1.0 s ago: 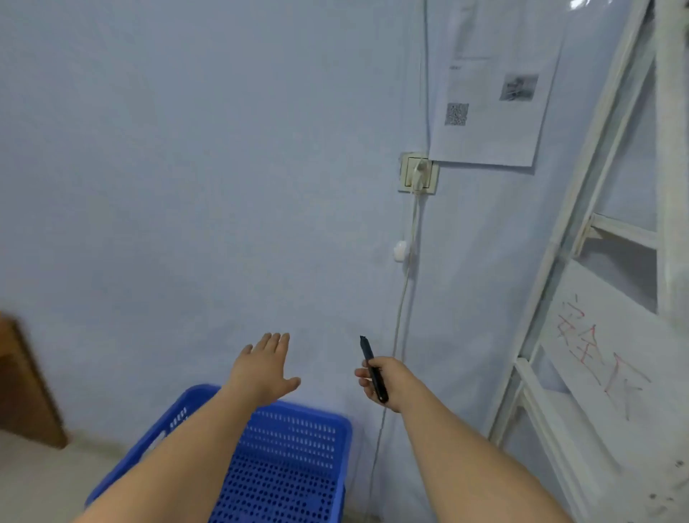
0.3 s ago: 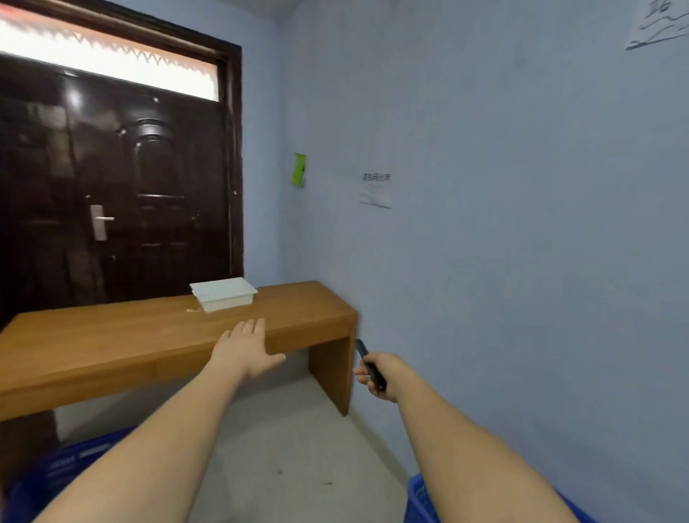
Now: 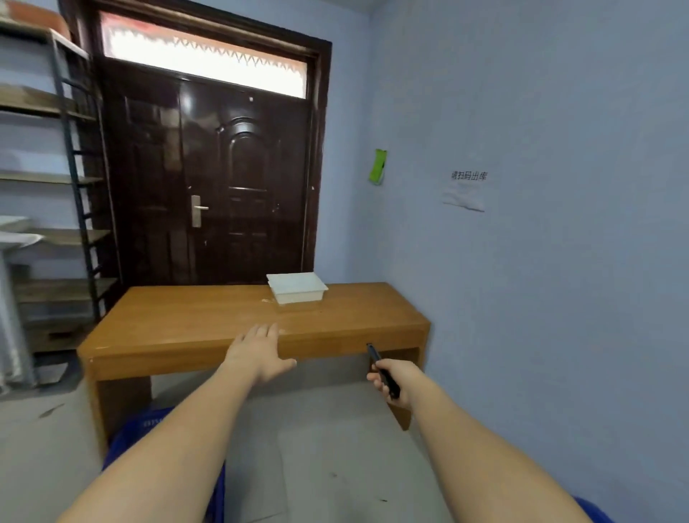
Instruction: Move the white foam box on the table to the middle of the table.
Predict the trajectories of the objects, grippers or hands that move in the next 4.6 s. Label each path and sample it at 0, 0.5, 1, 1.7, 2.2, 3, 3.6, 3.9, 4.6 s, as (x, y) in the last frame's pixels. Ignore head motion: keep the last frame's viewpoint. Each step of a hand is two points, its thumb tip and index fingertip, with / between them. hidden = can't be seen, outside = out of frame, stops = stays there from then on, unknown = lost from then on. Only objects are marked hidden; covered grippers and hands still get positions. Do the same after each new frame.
black utility knife: (383, 372) (374, 315) (355, 291) (337, 274) (329, 280) (333, 312) (362, 302) (389, 302) (391, 307)
left hand: (297, 355)/(275, 316) (323, 301)/(306, 279) (307, 277)/(292, 262) (305, 269)/(293, 259) (303, 276)/(291, 267) (303, 298)/(292, 291) (333, 287)/(325, 279) (365, 286)/(355, 279) (361, 296)/(349, 290)
right hand: (377, 367)/(372, 373) (370, 314)/(372, 318) (352, 290)/(351, 295) (334, 274)/(334, 276) (326, 280)/(327, 281) (331, 310)/(332, 315) (362, 298)/(363, 303) (388, 299)/(389, 304) (394, 306)/(393, 312)

